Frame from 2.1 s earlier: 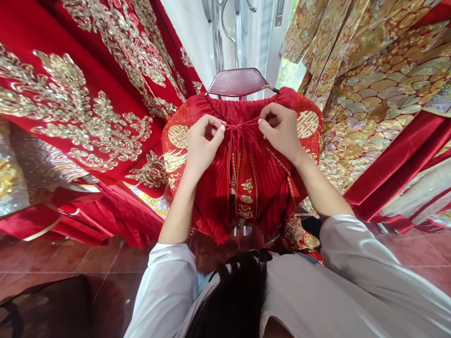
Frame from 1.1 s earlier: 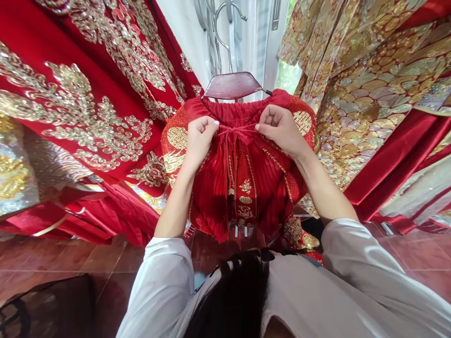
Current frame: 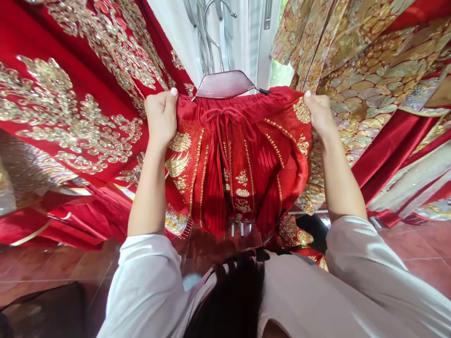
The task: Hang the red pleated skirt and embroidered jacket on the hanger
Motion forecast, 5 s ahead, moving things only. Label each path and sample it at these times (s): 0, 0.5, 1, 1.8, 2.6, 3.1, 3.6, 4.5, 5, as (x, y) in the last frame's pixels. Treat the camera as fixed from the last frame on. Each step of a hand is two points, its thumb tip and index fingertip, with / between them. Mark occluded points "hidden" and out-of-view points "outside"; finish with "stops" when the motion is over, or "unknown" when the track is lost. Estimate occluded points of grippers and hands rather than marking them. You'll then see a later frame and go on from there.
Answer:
red pleated skirt: (237, 161) (236, 159) (235, 161) (233, 156) (232, 158) (229, 150) stops
red gold-embroidered jacket: (297, 238) (297, 238) (297, 238) (297, 238) (297, 238) (297, 238) (301, 235) (303, 235) (254, 210)
left hand: (182, 89)/(166, 113) (179, 87)/(164, 108) (184, 100)/(164, 121) (173, 91)/(162, 116) (159, 108)/(174, 128) (160, 92)/(163, 107) (206, 187)/(171, 185) (292, 225)/(287, 222) unknown
right hand: (302, 92)/(307, 113) (276, 86)/(296, 96) (278, 94)/(294, 103) (282, 102)/(287, 112) (283, 104)/(281, 105) (281, 89)/(292, 106) (290, 201)/(286, 204) (293, 211)/(295, 211) (275, 199)/(271, 187)

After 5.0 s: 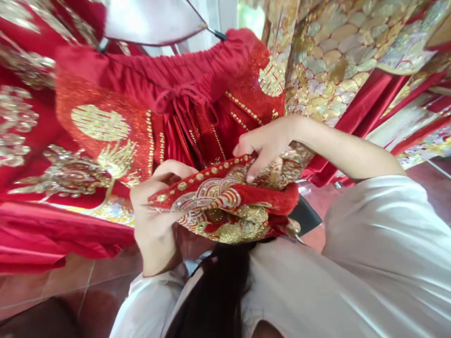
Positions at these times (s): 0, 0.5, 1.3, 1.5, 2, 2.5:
red gold-embroidered jacket: (229, 202) (176, 191) (140, 191) (116, 167) (135, 166) (99, 171)
dark wooden hanger: (155, 19) (155, 19) (155, 19) (155, 19) (155, 19) (148, 10)
right hand: (249, 189)/(245, 173) (114, 139)/(119, 140) (95, 115)/(120, 124) (116, 98)/(130, 112) (195, 13)/(198, 11) (195, 26)/(212, 56)

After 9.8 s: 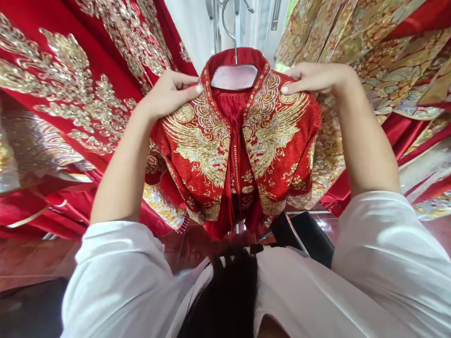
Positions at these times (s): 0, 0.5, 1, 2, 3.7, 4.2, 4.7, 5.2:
red gold-embroidered jacket: (236, 146) (238, 149) (244, 144) (241, 154) (236, 147) stops
left hand: (201, 87)/(188, 105) (226, 140)/(207, 122) (217, 187)/(218, 182) (242, 190)/(246, 187) unknown
right hand: (294, 91)/(287, 110) (256, 146)/(274, 123) (263, 171)/(269, 160) (242, 174)/(248, 181) (258, 210)/(260, 207) (248, 210)/(251, 206) (241, 210)/(244, 205) (241, 211)/(245, 205)

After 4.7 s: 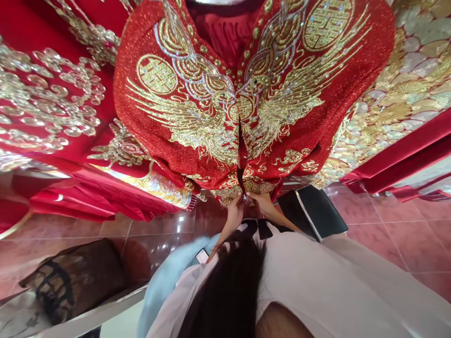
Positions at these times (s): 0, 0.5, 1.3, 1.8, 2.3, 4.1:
right hand: (246, 194)/(250, 186) (247, 194)/(251, 186) (245, 186)/(247, 186) (247, 204)/(249, 205) (241, 193)/(247, 199) (310, 39)/(308, 3)

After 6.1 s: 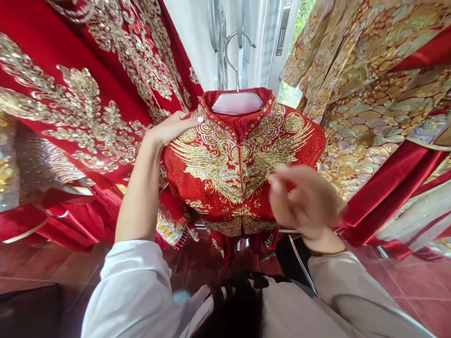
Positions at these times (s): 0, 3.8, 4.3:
red pleated skirt: (241, 124) (241, 124) (234, 174)
red gold-embroidered jacket: (241, 164) (310, 277) hidden
left hand: (207, 118)/(199, 130) (178, 167)/(152, 145) (234, 166)/(231, 168)

